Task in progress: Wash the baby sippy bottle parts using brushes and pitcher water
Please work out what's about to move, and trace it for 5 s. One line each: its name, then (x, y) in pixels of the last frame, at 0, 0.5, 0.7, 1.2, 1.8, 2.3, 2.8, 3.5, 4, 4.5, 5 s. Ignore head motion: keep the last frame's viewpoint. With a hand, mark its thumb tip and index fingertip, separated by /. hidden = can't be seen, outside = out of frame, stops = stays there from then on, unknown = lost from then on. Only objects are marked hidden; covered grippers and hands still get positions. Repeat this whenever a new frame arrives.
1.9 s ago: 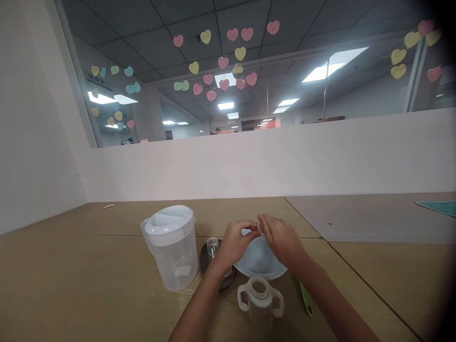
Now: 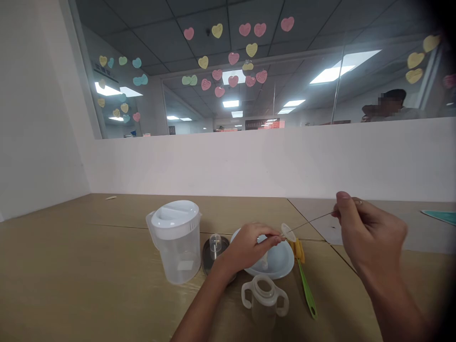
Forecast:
clear weighted straw with disc top: (281, 236) (273, 229) (278, 232) (272, 230) (267, 233) (258, 222) (251, 214) (249, 210) (261, 235) (263, 236) (260, 224)
thin wire straw brush: (315, 219) (296, 219) (298, 230) (306, 225) (294, 230) (283, 214) (274, 206) (274, 200) (278, 203) (285, 211) (286, 209)
left hand: (281, 238)/(288, 241) (272, 230)/(278, 241) (273, 230)/(279, 241) (269, 231)/(275, 241) (265, 231)/(271, 241) (253, 221)/(257, 233) (248, 213)/(252, 223) (246, 210)/(248, 222) (265, 233)/(268, 244) (268, 234)/(270, 244) (259, 225)/(260, 237)
right hand: (339, 197)/(335, 216) (321, 202)/(311, 218) (310, 203)/(308, 224) (346, 197)/(321, 220) (325, 190)/(326, 217) (305, 204)/(300, 210) (298, 200)/(297, 200) (299, 200)/(300, 198) (300, 200)/(293, 200) (282, 208)/(285, 219) (279, 209)/(282, 220)

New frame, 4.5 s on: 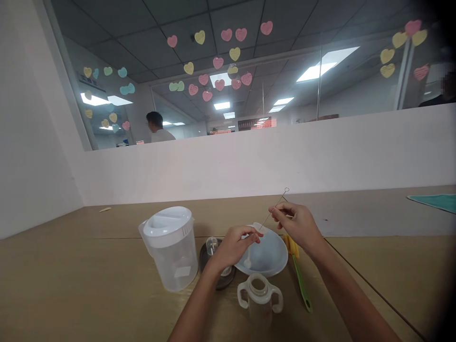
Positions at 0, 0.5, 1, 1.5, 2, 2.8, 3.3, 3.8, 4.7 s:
clear weighted straw with disc top: (254, 236) (250, 225) (250, 226) (259, 237) (256, 242) (257, 230) (252, 228) (264, 225) (261, 224)
thin wire straw brush: (273, 210) (274, 207) (268, 213) (262, 210) (259, 204) (263, 218) (265, 216) (268, 214) (270, 213)
left hand: (258, 233)/(262, 244) (249, 225)/(251, 237) (248, 226)/(251, 237) (261, 239)/(269, 248) (262, 232)/(269, 239) (258, 229)/(266, 233) (255, 220)/(263, 221) (265, 231)/(270, 224) (263, 229)/(265, 232)
right hand: (269, 207)/(274, 218) (267, 209)/(271, 219) (264, 211)/(268, 221) (260, 213)/(262, 223) (260, 214)/(260, 219) (267, 208)/(262, 211) (254, 214)/(248, 215) (269, 203)/(265, 206) (277, 200)/(273, 205)

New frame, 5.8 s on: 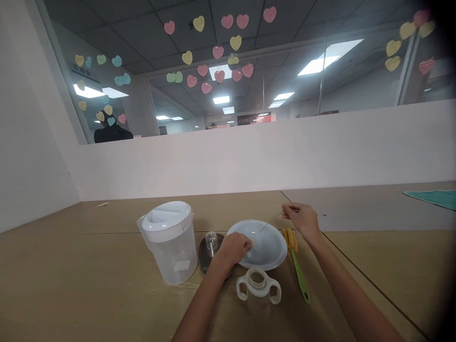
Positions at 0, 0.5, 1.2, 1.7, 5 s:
clear weighted straw with disc top: (252, 245) (249, 230) (255, 240) (255, 248) (260, 287)
thin wire straw brush: (269, 221) (263, 241) (258, 260) stops
left hand: (249, 246)/(250, 253) (251, 223)/(256, 224) (258, 240)/(259, 247) (254, 246)/(258, 252) (226, 251)/(222, 251)
right hand: (284, 205)/(282, 210) (278, 220)/(274, 224) (249, 231)/(249, 230) (250, 238)/(252, 233) unknown

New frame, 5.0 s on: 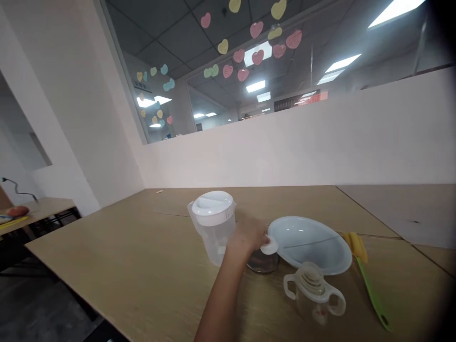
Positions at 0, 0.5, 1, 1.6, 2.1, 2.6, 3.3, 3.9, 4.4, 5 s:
white screw collar with nipple: (269, 245) (306, 221) (314, 225) (305, 220) (308, 223) (312, 227) (307, 224) (307, 226) (324, 251) (313, 276)
left hand: (269, 241)/(264, 241) (302, 219)/(296, 219) (307, 226)/(305, 222) (293, 227)/(296, 220) unknown

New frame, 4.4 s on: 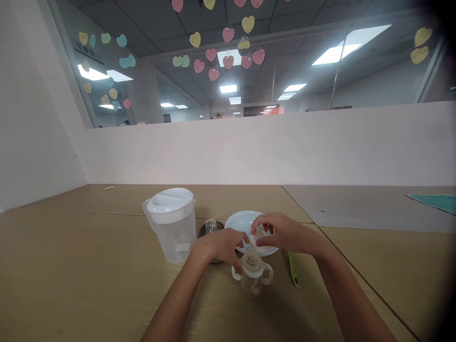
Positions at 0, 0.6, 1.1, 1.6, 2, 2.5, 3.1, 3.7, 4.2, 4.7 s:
white screw collar with nipple: (261, 238) (252, 260) (252, 260) (250, 257) (251, 260) (251, 265) (251, 260) (251, 260) (251, 260) (249, 264)
clear dome bottle cap: (211, 226) (211, 226) (211, 226) (211, 226) (211, 226) (213, 226) (214, 224) (253, 249) (251, 247) (249, 253)
left hand: (245, 275)/(249, 248) (239, 276)/(238, 261) (241, 273)/(239, 260) (242, 275)/(246, 257) (240, 272)/(240, 259) (215, 229)/(219, 215) (213, 223)/(217, 219) (252, 259)/(257, 246) (253, 262)/(257, 242) (262, 281)/(251, 249)
right hand: (259, 240)/(255, 236) (255, 250)/(256, 252) (252, 248)/(256, 249) (252, 262)/(251, 248) (244, 255)/(246, 245) (238, 254)/(252, 248) (256, 240)/(259, 230) (263, 257)/(259, 248) (264, 256)/(262, 251) (244, 253)/(248, 250)

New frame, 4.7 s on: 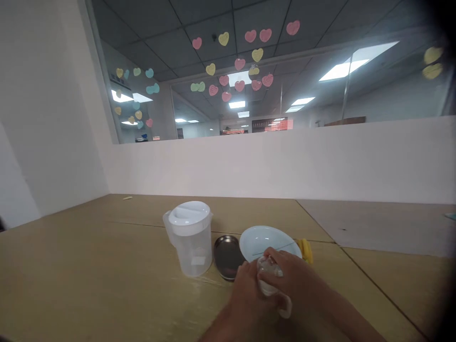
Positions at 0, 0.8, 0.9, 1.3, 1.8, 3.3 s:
clear dome bottle cap: (269, 269) (270, 269) (272, 269) (272, 268) hidden (282, 244)
left hand: (283, 301)/(269, 265) (273, 293)/(266, 268) (275, 293)/(267, 269) (281, 290)/(267, 268) (276, 299)/(271, 275) (286, 305)/(267, 269)
right hand: (264, 269)/(267, 266) (240, 341)/(233, 337) (237, 335)/(233, 334) (227, 327)/(234, 335) (256, 268)/(257, 269) (276, 239)/(275, 237)

